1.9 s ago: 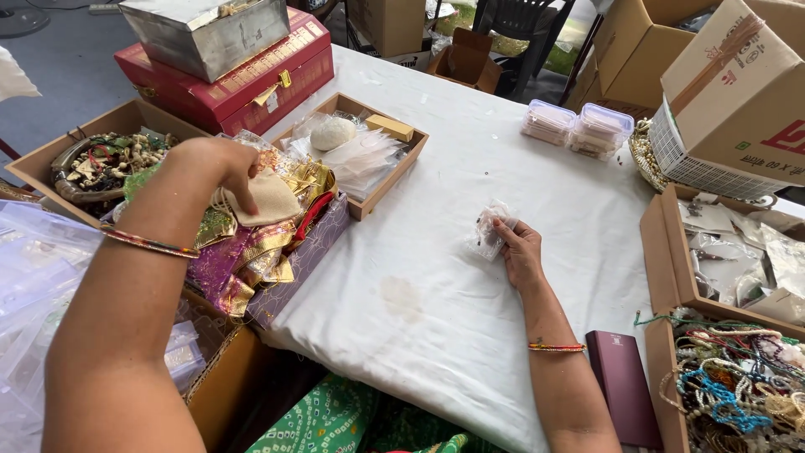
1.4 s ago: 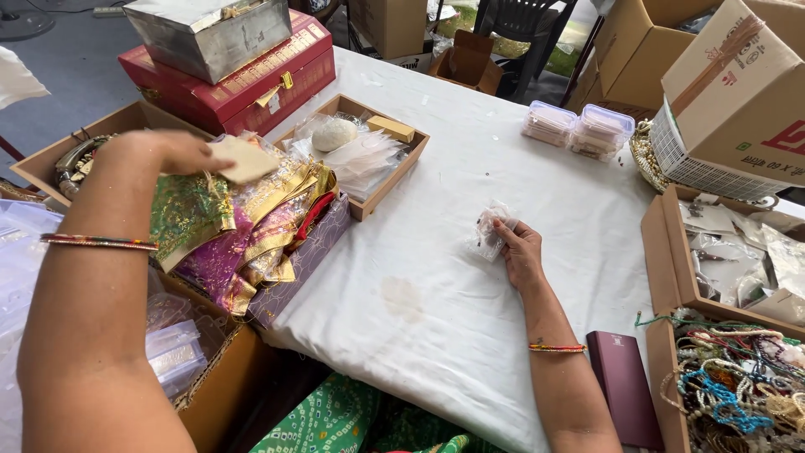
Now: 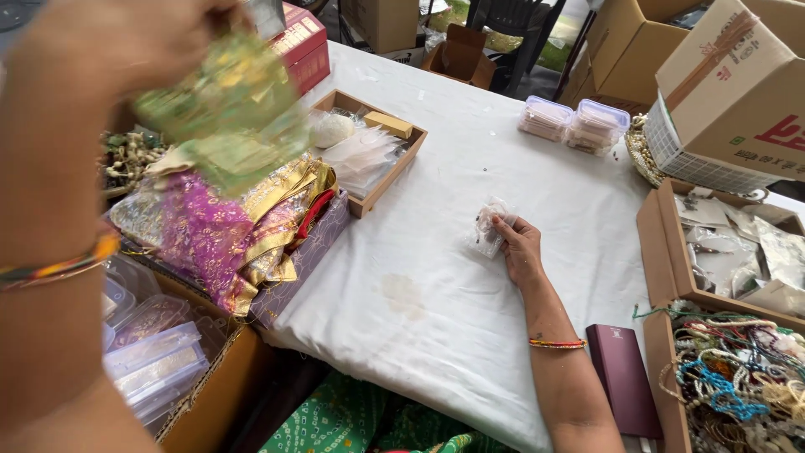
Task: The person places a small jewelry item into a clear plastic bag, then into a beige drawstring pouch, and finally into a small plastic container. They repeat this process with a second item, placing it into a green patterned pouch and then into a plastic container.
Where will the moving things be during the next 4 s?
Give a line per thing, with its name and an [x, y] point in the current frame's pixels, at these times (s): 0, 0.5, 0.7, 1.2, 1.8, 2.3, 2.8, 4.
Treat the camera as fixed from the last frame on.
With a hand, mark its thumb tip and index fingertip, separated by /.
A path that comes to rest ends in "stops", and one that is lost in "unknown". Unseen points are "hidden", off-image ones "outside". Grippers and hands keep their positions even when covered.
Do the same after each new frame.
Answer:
green and gold patterned pouch: [233, 113] [483, 139] [467, 188] [449, 186] [445, 193] [446, 189] [457, 185] [453, 186]
small clear bag of jewelry: [491, 228] [524, 219] [523, 218] [496, 232] [489, 242] [490, 239] [494, 243] [477, 224]
left hand: [217, 46]/[235, 38] [493, 179]/[486, 176] [476, 225]/[475, 222] [467, 223]/[462, 211] [468, 224]/[470, 209] [461, 214]/[464, 211] [466, 231]/[485, 217] [461, 231]/[481, 215]
right hand: [495, 217]/[492, 216] [530, 213]/[530, 211] [528, 212]/[528, 210] [500, 223]/[498, 215] [486, 236]/[489, 219] [492, 228]/[497, 215] [493, 225]/[502, 220] [468, 241]/[474, 231]

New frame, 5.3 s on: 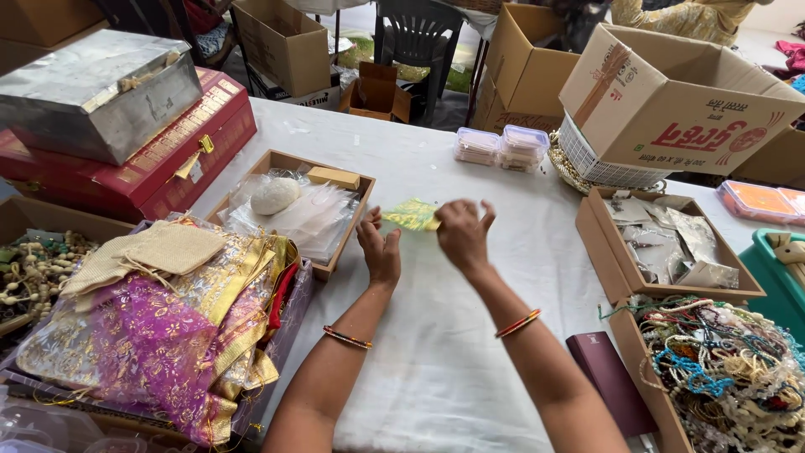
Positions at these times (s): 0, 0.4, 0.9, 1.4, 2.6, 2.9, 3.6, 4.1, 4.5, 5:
green and gold patterned pouch: [414, 215] [455, 227] [450, 252] [454, 257] [439, 240] [457, 239] [441, 281] [443, 255] [444, 263] [443, 268]
left hand: [399, 230]/[380, 209] [431, 253]/[431, 234] [420, 249]/[419, 240] [421, 251]/[426, 256] [431, 259]/[428, 234] [445, 271]/[433, 230] [429, 265]/[434, 260] [424, 258]/[431, 257] [438, 262]/[440, 256] [436, 264]/[437, 262]
right hand: [439, 224]/[436, 218] [472, 185]/[470, 183] [487, 246]/[483, 240] [506, 239]/[491, 239] [436, 264]/[455, 245] [458, 252]/[463, 240] [451, 266]/[445, 260] [444, 268]/[442, 251] [445, 267]/[442, 252] [451, 261]/[444, 253]

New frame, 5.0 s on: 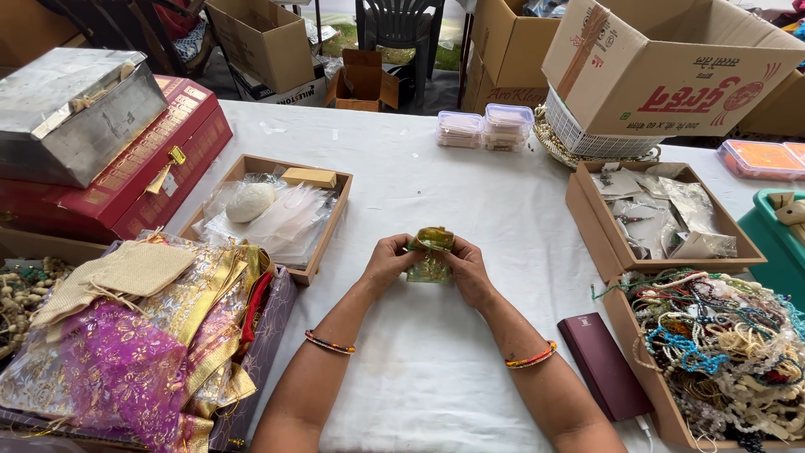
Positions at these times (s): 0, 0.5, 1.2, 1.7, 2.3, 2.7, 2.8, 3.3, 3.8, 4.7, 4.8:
green and gold patterned pouch: [430, 255] [424, 259] [424, 236] [435, 242] [430, 250] stops
left hand: [423, 251]/[424, 249] [405, 250]/[416, 245] [420, 247]/[414, 233] [426, 253]/[417, 221] [417, 241]/[420, 238] [415, 243]/[417, 232] [413, 242]/[415, 231] [392, 204]/[387, 192] [55, 346]/[20, 284] outside outside
right hand: [437, 247]/[430, 240] [445, 245]/[428, 250] [446, 238]/[455, 231] [442, 246]/[452, 224] [436, 243]/[434, 236] [436, 239]/[422, 236] [429, 246]/[421, 240] [428, 249]/[427, 237] stops

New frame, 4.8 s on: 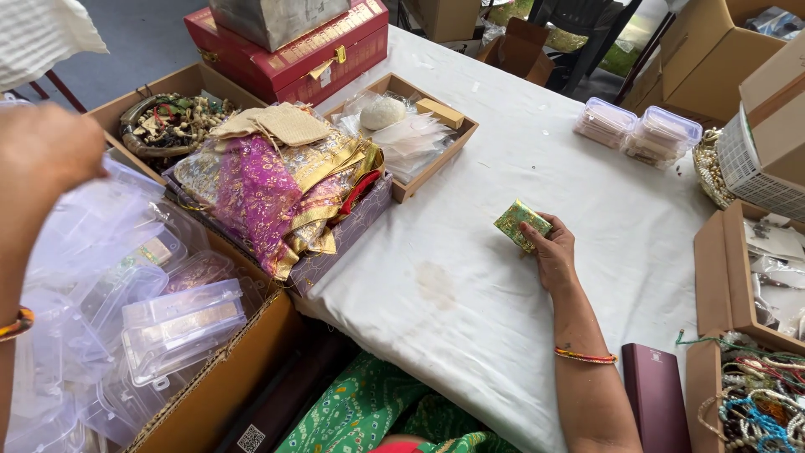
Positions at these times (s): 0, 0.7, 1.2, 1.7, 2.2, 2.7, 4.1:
green and gold patterned pouch: [522, 225] [524, 225] [525, 226] [557, 218] [584, 209] [525, 219] [519, 215]
small clear plastic container: [88, 211] [147, 189] [155, 179] [477, 156] [528, 198] [526, 215] [516, 213]
small clear plastic container: [128, 191] [174, 169] [181, 174] [351, 149] stops
left hand: [105, 170]/[73, 154] [178, 195]/[150, 169] [177, 161]/[175, 135] [523, 178]/[535, 172] [530, 211]/[523, 191] [519, 238]/[510, 202] [509, 218]/[502, 195]
right hand: [523, 223]/[528, 213] [527, 222]/[532, 213] [528, 224]/[532, 215] [558, 214]/[571, 212] [583, 214]/[597, 207] [531, 220]/[537, 213] [512, 230]/[539, 200]

